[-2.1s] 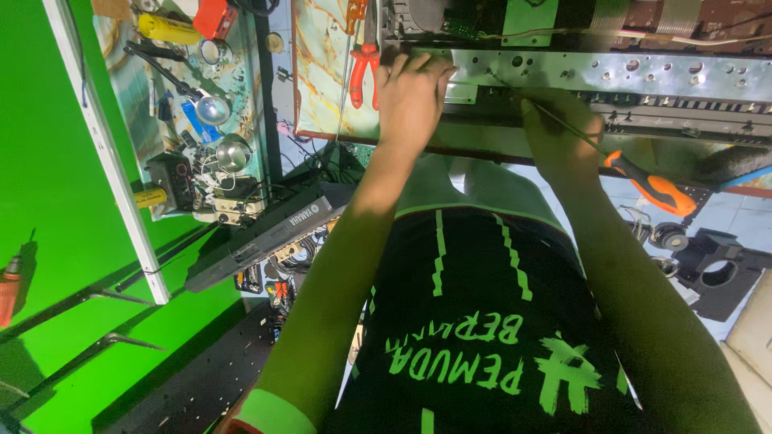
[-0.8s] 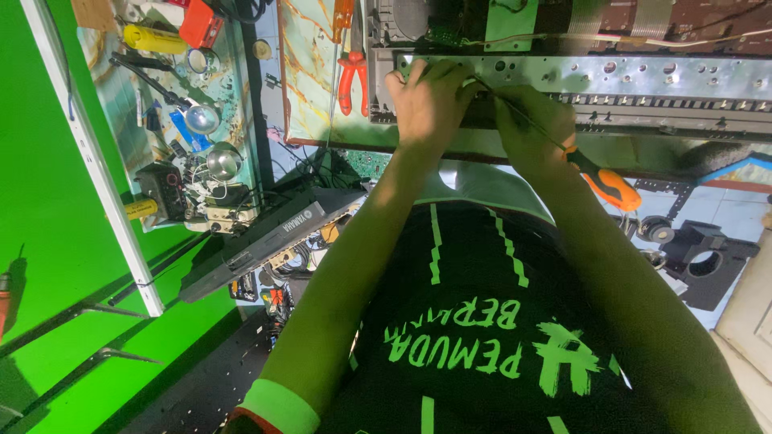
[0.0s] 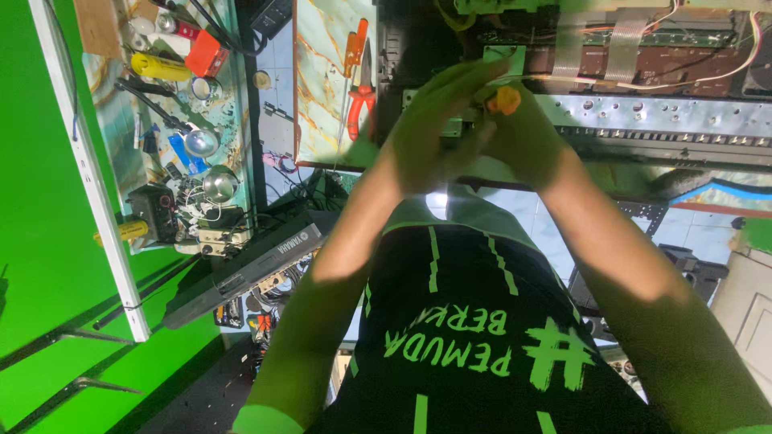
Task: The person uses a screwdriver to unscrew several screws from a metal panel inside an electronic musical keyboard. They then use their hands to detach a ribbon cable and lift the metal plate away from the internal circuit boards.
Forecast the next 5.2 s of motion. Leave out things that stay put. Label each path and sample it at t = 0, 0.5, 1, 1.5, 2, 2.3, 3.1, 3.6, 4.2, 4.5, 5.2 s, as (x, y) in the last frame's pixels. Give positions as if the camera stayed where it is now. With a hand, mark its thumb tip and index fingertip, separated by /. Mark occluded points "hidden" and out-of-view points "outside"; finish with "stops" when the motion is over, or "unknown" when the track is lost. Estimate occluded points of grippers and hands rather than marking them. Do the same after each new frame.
orange and black screwdriver: (504, 101) (523, 104) (546, 96) (543, 94) (560, 72) (537, 66) (522, 83) (530, 99) (529, 95) (528, 93) (536, 129)
left hand: (479, 122)/(492, 71) (518, 124)/(532, 90) (522, 114)/(532, 100) (525, 113)/(538, 83) (531, 94)/(545, 68) (514, 90)/(528, 54) (507, 100)/(516, 74) (525, 116)/(537, 84) (505, 119)/(513, 89) (511, 118)/(517, 80) (528, 136)/(528, 112)
right hand: (471, 123)/(467, 100) (563, 124)/(557, 102) (551, 111)/(560, 102) (547, 102)/(548, 85) (564, 87)/(570, 65) (542, 76)/(554, 54) (536, 86)/(520, 54) (543, 95)/(531, 57) (529, 111)/(512, 78) (528, 101)/(518, 47) (510, 140)/(505, 106)

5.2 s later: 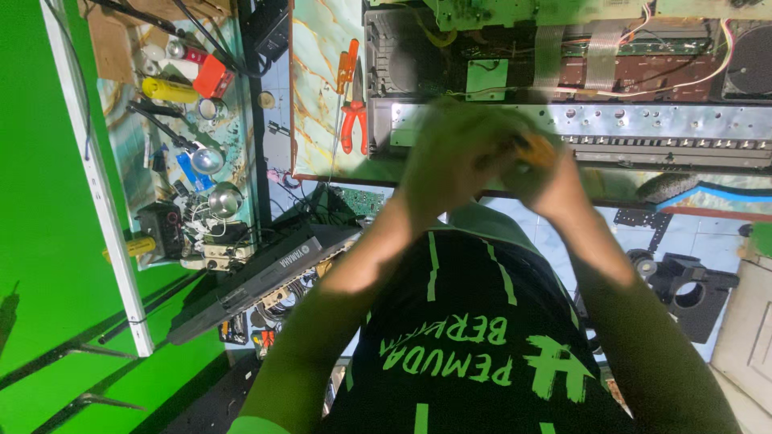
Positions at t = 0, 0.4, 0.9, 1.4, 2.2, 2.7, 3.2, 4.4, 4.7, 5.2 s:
orange and black screwdriver: (528, 148) (573, 217) (561, 227) (557, 232) (549, 235) (549, 229) (555, 129) (528, 212) (556, 127) (496, 125)
left hand: (520, 155)/(519, 134) (492, 150)/(486, 121) (486, 135)/(476, 117) (483, 137)/(476, 118) (477, 136)/(470, 119) (477, 134)/(472, 118) (480, 137)/(474, 122) (472, 141)/(478, 117) (448, 125)/(464, 103) (482, 140)/(498, 113)
right hand: (505, 157)/(499, 125) (516, 149)/(511, 131) (503, 166)/(506, 155) (507, 168)/(502, 163) (498, 168)/(496, 151) (496, 167)/(495, 150) (495, 126)/(500, 123) (484, 142)/(490, 139) (492, 132)/(496, 120) (501, 130)/(493, 97)

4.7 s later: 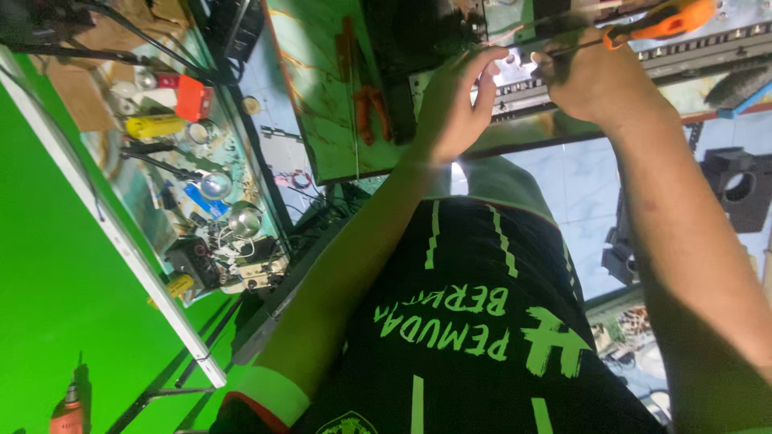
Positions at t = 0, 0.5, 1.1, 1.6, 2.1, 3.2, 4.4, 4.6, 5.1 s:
orange and black screwdriver: (620, 36) (564, 51) (557, 19) (576, 10) (557, 29) hidden (596, 35) (611, 41) (585, 56)
left hand: (500, 70)/(515, 39) (555, 71)/(572, 34) (527, 55)/(541, 9) (557, 45)/(557, 14) (547, 52)/(541, 24) (548, 54)/(559, 17) (576, 71)/(581, 29) (572, 72)/(575, 32) (552, 82)/(567, 43)
right hand: (543, 65)/(544, 51) (566, 56)/(549, 21) (546, 39)/(563, 14) (587, 19)/outside (575, 40)/outside (581, 36)/outside (620, 47)/(609, 9) (617, 50)/outside (589, 67)/(586, 16)

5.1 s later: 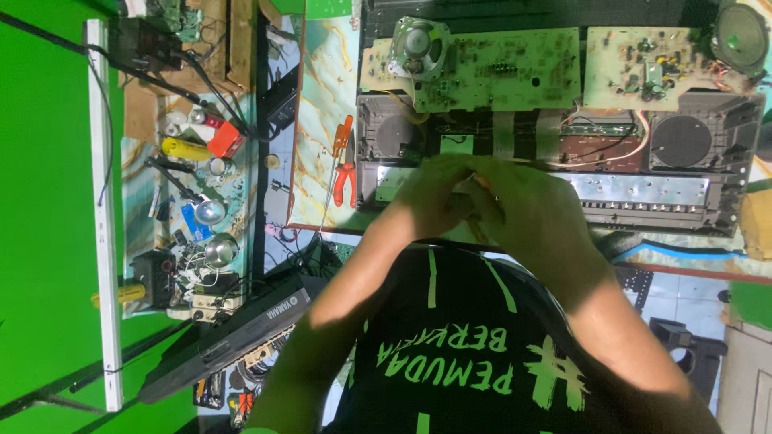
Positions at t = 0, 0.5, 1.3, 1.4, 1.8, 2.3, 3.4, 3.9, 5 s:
orange and black screwdriver: (480, 182) (484, 185) (491, 190) (501, 196) (491, 178) (492, 177) (549, 171) (540, 168) (432, 121)
left hand: (469, 196)/(480, 171) (472, 204)/(476, 190) (479, 202)/(487, 186) (482, 202)/(489, 189) (477, 186)/(485, 169) (474, 183)/(477, 159) (445, 187)/(451, 178) (442, 186)/(447, 174) (400, 180)/(415, 182)
right hand: (467, 187)/(465, 154) (460, 192)/(464, 166) (484, 207)/(495, 174) (489, 197)/(503, 166) (505, 216)/(524, 156) (469, 195)/(477, 200) (481, 194)/(484, 188) (480, 197)/(487, 193) (412, 188)/(411, 177)

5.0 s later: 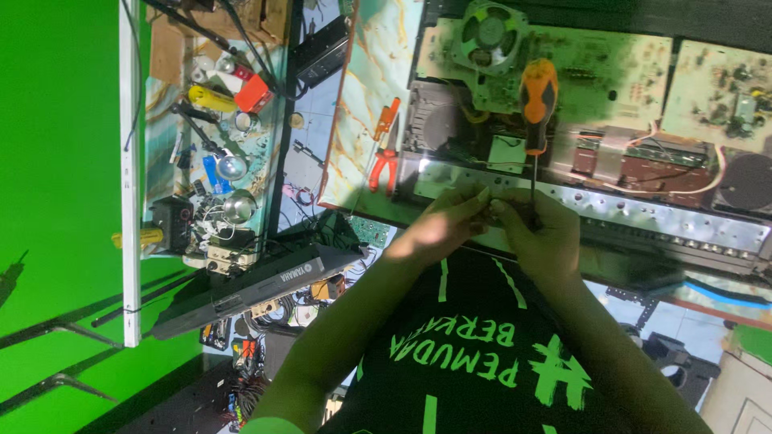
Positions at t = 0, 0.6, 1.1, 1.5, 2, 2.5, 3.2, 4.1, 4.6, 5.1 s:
orange and black screwdriver: (536, 142) (387, 121) (338, 126) (353, 132) (412, 143) (401, 149) (394, 155) (435, 108) (427, 111) (478, 248)
left hand: (481, 195)/(495, 198) (378, 157)/(400, 163) (367, 150)/(392, 171) (374, 162)/(404, 141) (363, 157)/(372, 166) (372, 143)/(374, 137) (390, 158)/(387, 148) (406, 168)/(412, 137) (385, 158)/(395, 134) (389, 204)/(398, 185)
right hand: (499, 209)/(499, 197) (401, 205)/(403, 186) (373, 201)/(380, 181) (379, 199)/(381, 174) (429, 215)/(428, 203) (426, 230)/(427, 219) (423, 231)/(423, 221) (417, 180)/(420, 195) (420, 189)/(415, 186) (405, 208)/(407, 204)

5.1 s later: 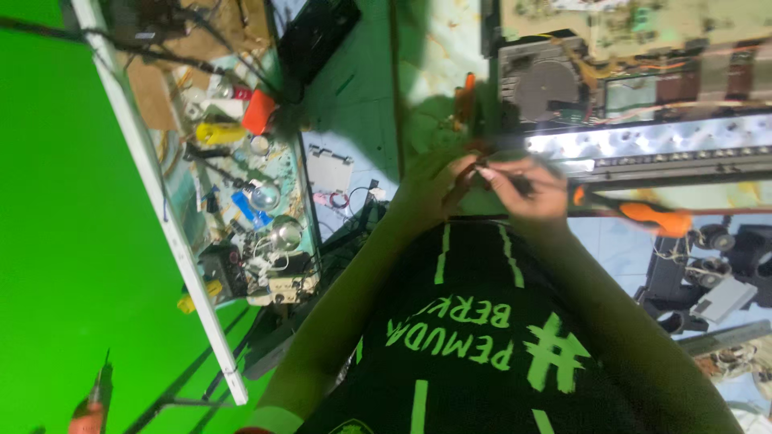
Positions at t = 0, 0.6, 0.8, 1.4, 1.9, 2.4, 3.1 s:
orange and black screwdriver: (586, 198) (679, 224) (736, 209) (741, 149) (694, 151) (673, 158) (658, 101)
left hand: (464, 180)/(469, 158) (500, 175)/(510, 160) (533, 173)/(543, 153) (560, 128)/(552, 116) (559, 127)/(551, 110) (555, 125)/(551, 109) (659, 137)/(688, 90)
right hand: (486, 179)/(486, 175) (551, 186)/(543, 175) (569, 183)/(566, 165) (598, 134)/(592, 121) (585, 132)/(576, 117) (585, 128)/(577, 113) (590, 129)/(584, 123)

